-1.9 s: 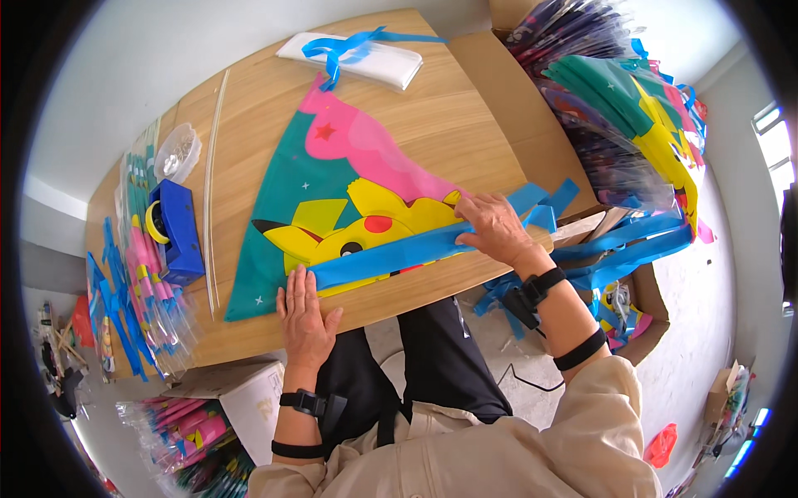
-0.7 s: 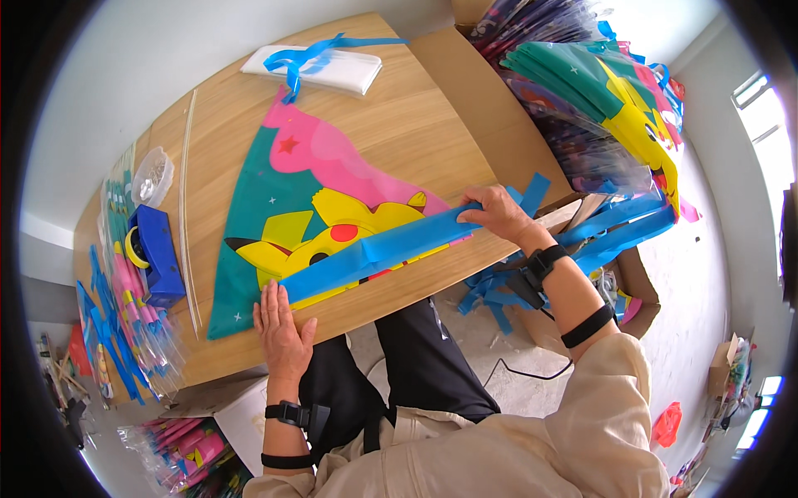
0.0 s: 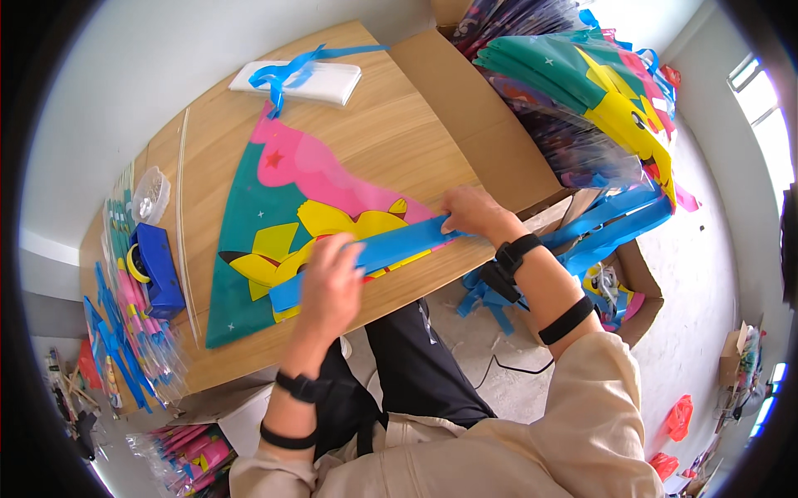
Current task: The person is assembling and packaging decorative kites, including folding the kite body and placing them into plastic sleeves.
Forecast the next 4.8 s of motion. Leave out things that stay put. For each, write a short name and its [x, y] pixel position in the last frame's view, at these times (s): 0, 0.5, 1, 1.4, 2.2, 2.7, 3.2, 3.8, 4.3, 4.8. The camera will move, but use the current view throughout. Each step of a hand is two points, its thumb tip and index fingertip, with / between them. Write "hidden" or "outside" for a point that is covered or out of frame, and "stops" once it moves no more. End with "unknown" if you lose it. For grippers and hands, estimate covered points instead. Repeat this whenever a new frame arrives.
colorful Pikachu kite with blue tails: [312, 234] [312, 230] [311, 229] [308, 231] [296, 234] [296, 235] [293, 231] [282, 235] stops
left hand: [358, 271]/[357, 247] [431, 237]/[428, 236] [416, 244]/[423, 225] [331, 266]/[332, 257] [278, 304]/[276, 286] [294, 308]/[292, 290] [276, 289]/[279, 278] [273, 281]/[272, 277] [207, 290]/[197, 294] [182, 296]/[179, 288]
right hand: [445, 228]/[451, 216] [424, 278]/[430, 263] [452, 206]/[439, 198] [417, 232]/[414, 218] [407, 262]/[389, 242] [412, 260]/[384, 243] [404, 216]/[415, 211] [342, 282]/[328, 252] unknown

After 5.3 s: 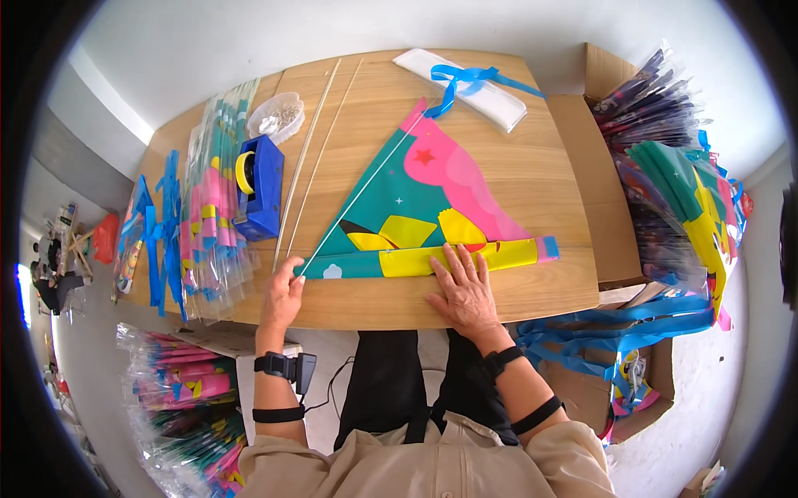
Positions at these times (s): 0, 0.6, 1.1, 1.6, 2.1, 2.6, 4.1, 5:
thin kite stick: [359, 193] [420, 265] [427, 256] [423, 262] [420, 262] stops
left hand: [296, 277]/[299, 268] [313, 271]/[321, 267] [315, 272]/[321, 266] [313, 271]/[320, 265] [294, 264]/[298, 252] [241, 213]/[243, 213] [281, 237]/[273, 232] [350, 261]/[354, 243]
right hand: [429, 296]/[436, 259] [429, 297]/[437, 259] [440, 295]/[454, 254] [438, 293]/[448, 257] [439, 293]/[449, 257] [439, 292]/[444, 258] stops

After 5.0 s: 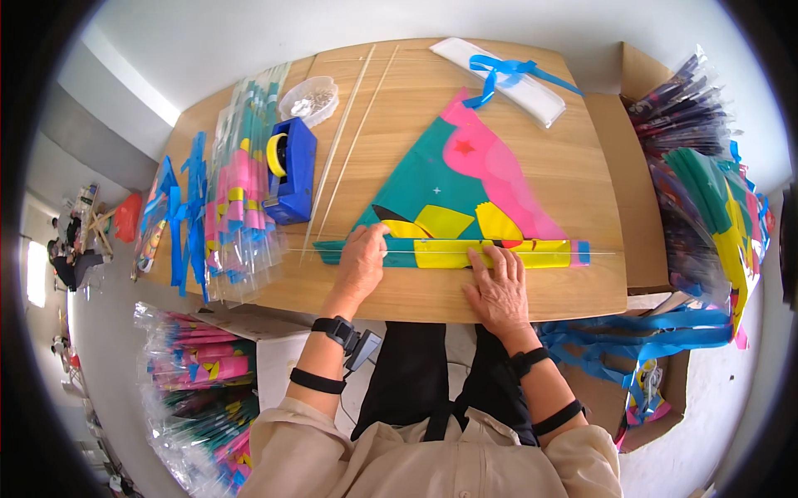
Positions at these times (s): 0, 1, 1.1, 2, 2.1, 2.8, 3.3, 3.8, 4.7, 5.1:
colorful Pikachu kite with blue tails: [454, 203] [464, 206] [464, 205] [469, 232] [469, 232] [484, 239] [486, 253] [477, 258] [489, 254] [485, 237]
thin kite stick: [451, 251] [472, 249] [472, 248] [463, 291] [463, 291] [470, 285] [474, 287] [473, 289] [475, 287] [543, 285]
left hand: [383, 249]/[389, 231] [465, 245]/[455, 240] [465, 245]/[453, 238] [395, 245]/[373, 227] [391, 248]/[374, 235] [381, 247]/[381, 245] [392, 259]/[392, 260] [373, 256]/[372, 250] [423, 242]/[426, 232] [554, 228]/[570, 211]
right hand: [469, 285]/[476, 251] [464, 287]/[480, 250] [465, 287]/[481, 250] [482, 303]/[481, 292] [485, 302]/[482, 289] [482, 299]/[479, 287] [485, 295]/[491, 284] [491, 287]/[524, 250] [497, 291]/[517, 248] [502, 287]/[518, 259]

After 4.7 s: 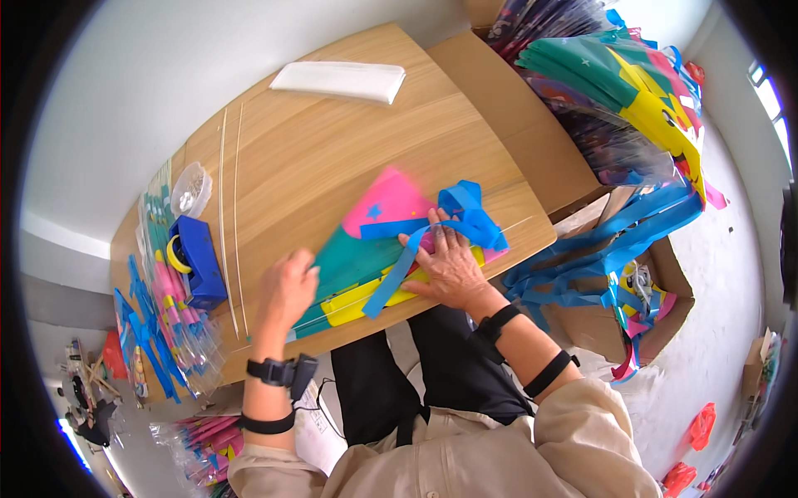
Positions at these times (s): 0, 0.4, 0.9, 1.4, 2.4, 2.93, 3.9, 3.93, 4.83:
colorful Pikachu kite with blue tails: [377, 255] [368, 241] [384, 256] [419, 247] [369, 257] [370, 241] [405, 248] [386, 251] [382, 253]
thin kite stick: [380, 291] [451, 256] [401, 282] [462, 248] [381, 288] [387, 286] [397, 282] stops
left hand: [310, 275]/[309, 265] [439, 194]/[448, 170] [385, 231]/[392, 220] [510, 197]/[525, 144] [247, 327]/[254, 313] [483, 212]/[465, 206] [387, 215]/[404, 174] [370, 217]/[383, 180] [290, 299]/[291, 253]
right hand: [405, 284]/[403, 235] [407, 278]/[412, 244] [392, 288]/[395, 238] stops

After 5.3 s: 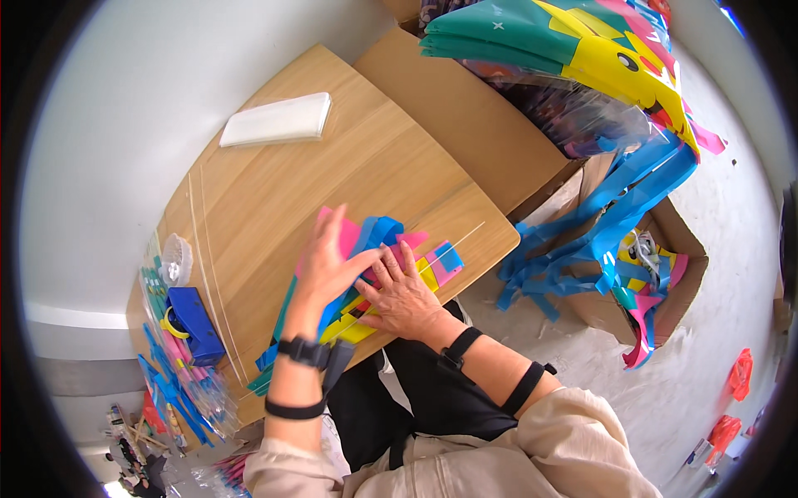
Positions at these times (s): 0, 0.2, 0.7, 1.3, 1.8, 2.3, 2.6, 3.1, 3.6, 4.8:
colorful Pikachu kite with blue tails: [343, 303] [319, 290] [344, 294] [347, 295] [340, 297] [337, 300] [341, 295] [338, 296] [340, 296] [332, 287]
thin kite stick: [362, 319] [425, 266] [360, 320] [365, 318] [360, 322] [350, 328] [355, 324] [358, 322] [358, 321] [334, 302]
left hand: [364, 253]/[339, 213] [378, 243]/[361, 207] [342, 288]/[339, 266] [339, 290]/[333, 285] [294, 322]/[291, 317] [298, 328]/[292, 328] [300, 326]/[293, 326] [294, 317]/[294, 326] [273, 302]/[290, 319] [299, 338]/[298, 328]
right hand: [362, 319]/[361, 279] [363, 322]/[359, 280] [364, 320]/[360, 271] [368, 300]/[381, 244] [368, 299]/[380, 247] [369, 302]/[362, 260] [317, 360]/[298, 327] [316, 360]/[302, 329] [314, 357]/[307, 321] [393, 268]/[393, 252]

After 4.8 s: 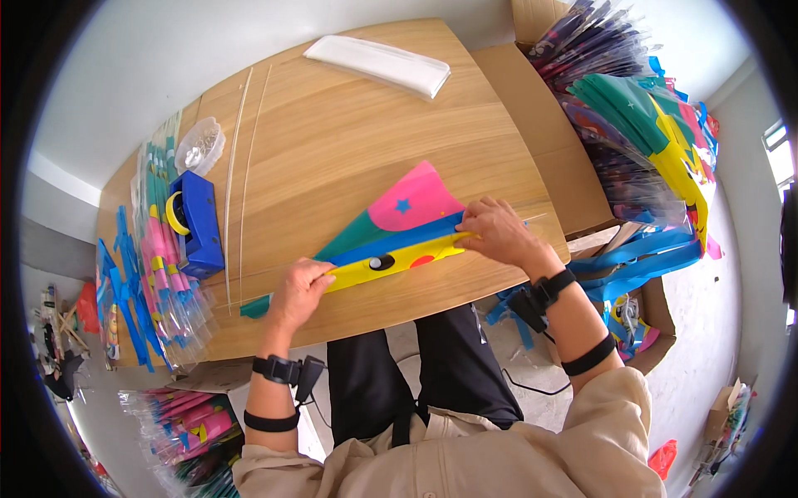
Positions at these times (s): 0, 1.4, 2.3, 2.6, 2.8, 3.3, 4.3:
colorful Pikachu kite with blue tails: [393, 239] [378, 231] [370, 176] [348, 238] [345, 249] [350, 246] [351, 243]
thin kite stick: [389, 255] [378, 233] [370, 176] [351, 231] [349, 241] [353, 239] [354, 236]
left hand: [331, 280]/[333, 269] [337, 242]/[325, 242] [375, 248]/[380, 244] [342, 302]/[342, 304] [334, 321]/[328, 327] [337, 327]/[325, 338] [337, 323]/[329, 331]
right hand: [462, 244]/[462, 229] [425, 200]/[415, 187] [379, 240]/[377, 235] [387, 225]/[389, 230] [424, 130]/[432, 130] [434, 92]/[434, 93] [434, 59]/[432, 61]

